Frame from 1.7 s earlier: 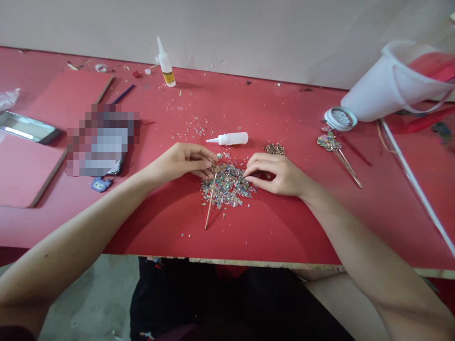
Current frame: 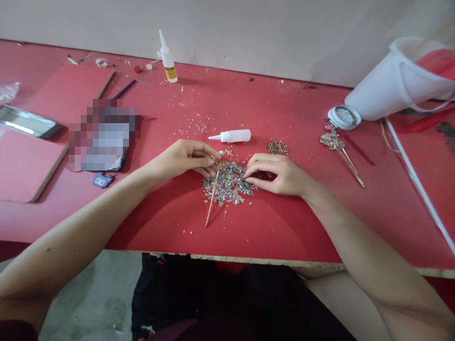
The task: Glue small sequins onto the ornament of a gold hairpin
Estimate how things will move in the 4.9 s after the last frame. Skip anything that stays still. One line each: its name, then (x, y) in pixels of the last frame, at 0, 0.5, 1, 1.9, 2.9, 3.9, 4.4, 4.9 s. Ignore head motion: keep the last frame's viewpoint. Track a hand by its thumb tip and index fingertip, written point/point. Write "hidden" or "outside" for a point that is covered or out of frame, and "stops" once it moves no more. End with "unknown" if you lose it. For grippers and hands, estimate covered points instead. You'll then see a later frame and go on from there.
right hand: (250, 181)/(246, 181) (249, 182)/(245, 181) (248, 182)/(244, 182) (249, 182)/(245, 182) (249, 182)/(246, 182) (248, 182)/(244, 182) (248, 182)/(244, 182) (243, 172)/(240, 173)

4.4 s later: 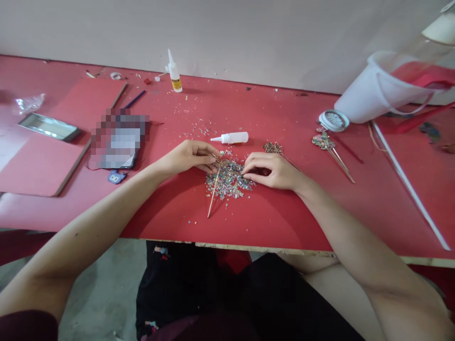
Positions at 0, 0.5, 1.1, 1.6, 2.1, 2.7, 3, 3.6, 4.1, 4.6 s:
dark metal tweezers: (252, 170) (248, 164) (244, 164) hidden hidden hidden hidden (246, 168) stops
right hand: (246, 177)/(243, 177) (241, 168)/(239, 169) (237, 165)/(234, 166) (239, 158)/(237, 157) (238, 155)/(235, 154) (236, 167)/(234, 168) stops

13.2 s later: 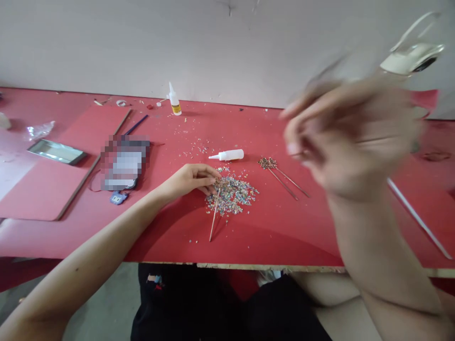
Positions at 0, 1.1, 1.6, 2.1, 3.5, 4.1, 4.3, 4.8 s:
dark metal tweezers: hidden (243, 187) (242, 184) (242, 181) (241, 179) (244, 182) (246, 183) (245, 175)
left hand: (218, 181)/(220, 179) (218, 181)/(220, 180) (218, 182)/(221, 180) (220, 183)/(223, 180) (222, 185)/(228, 180) (222, 185)/(229, 181) (221, 185)/(230, 180) (223, 188)/(230, 185)

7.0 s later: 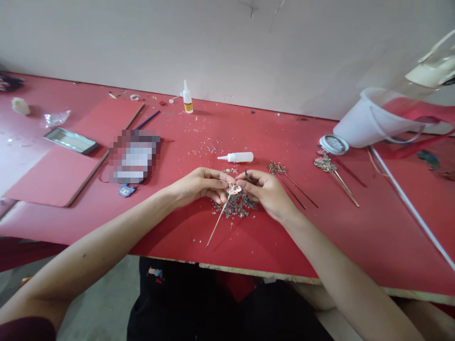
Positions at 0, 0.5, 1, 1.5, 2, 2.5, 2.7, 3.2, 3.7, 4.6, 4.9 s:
white glue bottle with yellow label: (238, 157) (238, 157) (238, 157) (238, 157) (236, 158) (274, 146) (272, 154) (263, 170) (255, 191) (251, 184) (250, 182)
left hand: (228, 185)/(235, 184) (227, 185)/(234, 183) (227, 184)/(235, 181) (226, 180)/(231, 174) stops
right hand: (236, 182)/(235, 182) (237, 182)/(236, 182) (240, 178)/(238, 180) (250, 176)/(248, 172) (240, 164)/(238, 151) (287, 143)/(265, 138) (287, 144)/(261, 143) (261, 168)/(252, 158) (244, 193)/(250, 183) (243, 185)/(248, 177) (243, 184)/(247, 176)

